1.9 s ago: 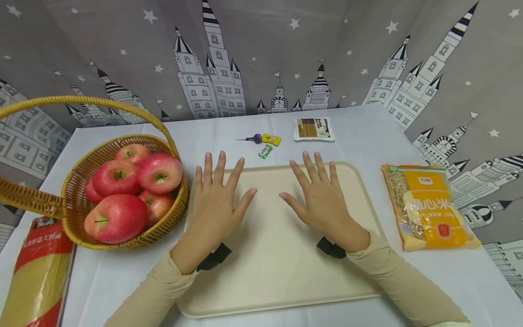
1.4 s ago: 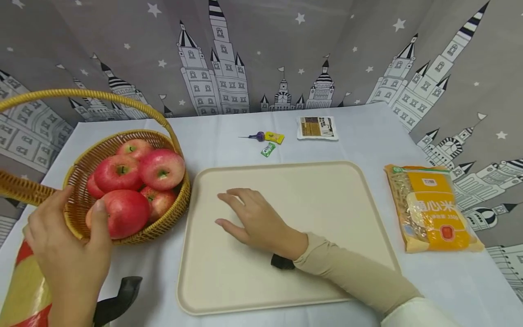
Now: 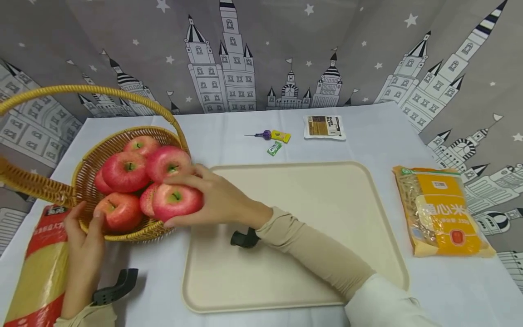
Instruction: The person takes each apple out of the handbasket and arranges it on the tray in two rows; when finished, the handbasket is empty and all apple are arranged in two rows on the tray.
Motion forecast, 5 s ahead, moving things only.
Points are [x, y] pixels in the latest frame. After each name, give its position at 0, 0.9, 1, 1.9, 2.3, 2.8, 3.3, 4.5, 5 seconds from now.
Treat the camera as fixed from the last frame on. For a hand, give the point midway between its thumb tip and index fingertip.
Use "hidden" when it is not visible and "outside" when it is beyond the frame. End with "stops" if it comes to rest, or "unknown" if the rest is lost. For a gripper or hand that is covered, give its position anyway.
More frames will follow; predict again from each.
red apple: [177, 202] [213, 182] [211, 187] stops
red apple: [170, 164] [170, 164] [170, 164] [194, 162] [262, 172] [264, 182] [256, 188] stops
red apple: [127, 171] [127, 171] [127, 171] [127, 171] [127, 171] [127, 171] [127, 171] [206, 161] [316, 179]
right hand: [157, 203] [190, 171] [178, 171] [181, 161] [243, 171] [247, 178] [161, 172] [191, 160] [299, 175]

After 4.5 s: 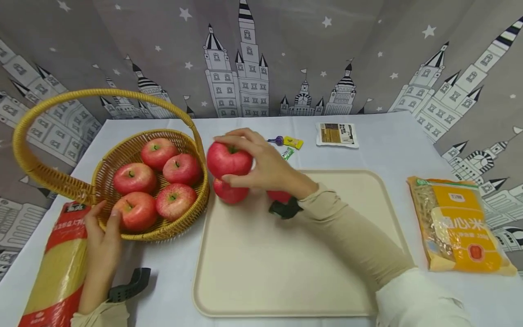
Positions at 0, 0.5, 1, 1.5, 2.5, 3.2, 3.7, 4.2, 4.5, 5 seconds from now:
red apple: [229, 160] [333, 181] stops
red apple: [176, 202] [176, 202] [176, 202] [176, 202] [167, 197] [333, 169] [381, 183] [377, 185] [376, 181] [376, 181]
right hand: [211, 160] [314, 178] [314, 179] [201, 181] [148, 196] [315, 169] [365, 180] [355, 180] [312, 167] [171, 186]

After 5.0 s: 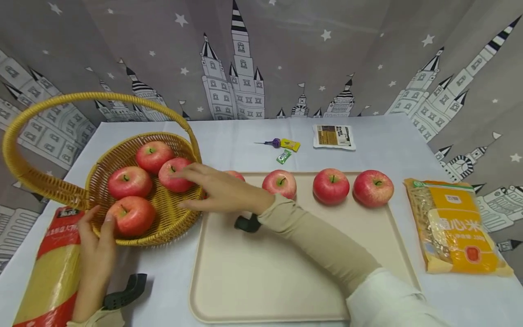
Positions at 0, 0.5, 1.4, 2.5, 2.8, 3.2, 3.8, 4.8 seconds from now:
orange-red apple: [132, 216] [123, 214] [202, 241] [221, 280] stops
pinkish-red apple: [176, 174] [176, 174] [176, 174] [176, 174] [176, 174] [177, 174] [175, 182] [285, 268]
right hand: [168, 190] [104, 212] [184, 247] [158, 194] [142, 158] [150, 166] [157, 185] [274, 284]

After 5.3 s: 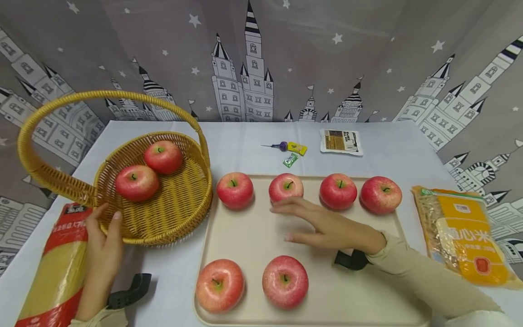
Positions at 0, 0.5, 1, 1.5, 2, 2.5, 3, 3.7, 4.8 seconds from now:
red apple: [137, 183] [137, 183] [137, 186] [136, 215] [150, 210] [282, 201] [363, 264] [364, 270] [364, 270]
right hand: [267, 228] [171, 176] [128, 160] [122, 200] [131, 210] [260, 204] [340, 265] [337, 270] [177, 166]

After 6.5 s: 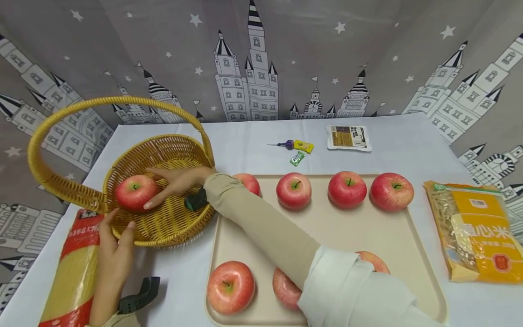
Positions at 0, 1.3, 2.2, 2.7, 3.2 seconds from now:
red apple: [136, 193] [146, 219] [172, 206] [345, 197] [431, 267]
right hand: [139, 183] [134, 218] [162, 208] [332, 199] [423, 260]

